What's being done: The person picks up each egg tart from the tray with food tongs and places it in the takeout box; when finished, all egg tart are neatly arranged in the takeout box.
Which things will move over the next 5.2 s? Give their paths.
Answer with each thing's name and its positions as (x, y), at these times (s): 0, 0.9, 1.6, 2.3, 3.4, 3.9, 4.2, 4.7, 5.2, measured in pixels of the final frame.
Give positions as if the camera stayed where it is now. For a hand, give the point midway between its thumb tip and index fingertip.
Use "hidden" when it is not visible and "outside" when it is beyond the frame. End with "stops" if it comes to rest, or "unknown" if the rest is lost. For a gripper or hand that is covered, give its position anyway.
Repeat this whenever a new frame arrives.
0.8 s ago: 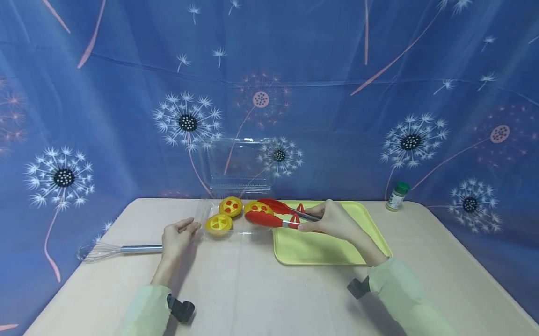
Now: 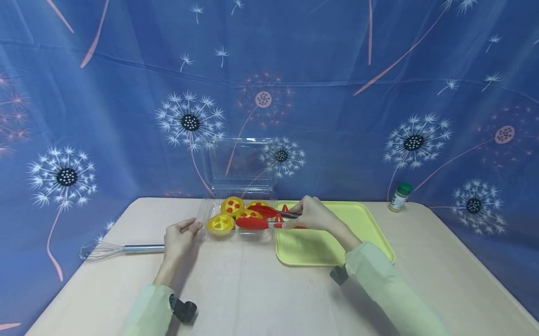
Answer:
red food tongs: (276, 219) (275, 218) (274, 218) (274, 218) (288, 218) (347, 222) (391, 236) (447, 256) (454, 262)
right hand: (289, 225) (287, 228) (287, 228) (287, 223) (301, 222) (365, 228) (408, 241) (467, 262) (468, 276)

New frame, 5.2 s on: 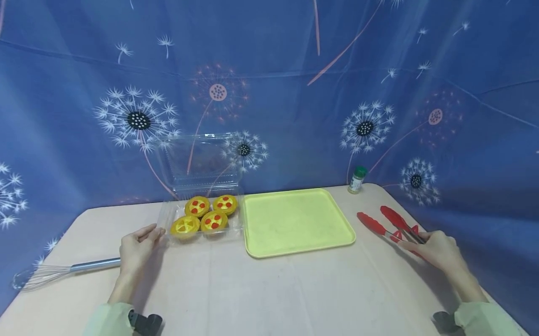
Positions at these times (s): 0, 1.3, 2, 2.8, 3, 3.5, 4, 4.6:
red food tongs: (404, 234) (399, 249) stops
clear plastic takeout box: (202, 196) (202, 196) (202, 196) (204, 197) (205, 197) (204, 212) (203, 211) hidden
left hand: (158, 230) (158, 228) (155, 216) (166, 185) (167, 184) (168, 191) (166, 198) unknown
right hand: (415, 245) (377, 222) (269, 198) (243, 181) (246, 178) (243, 186) (246, 194) unknown

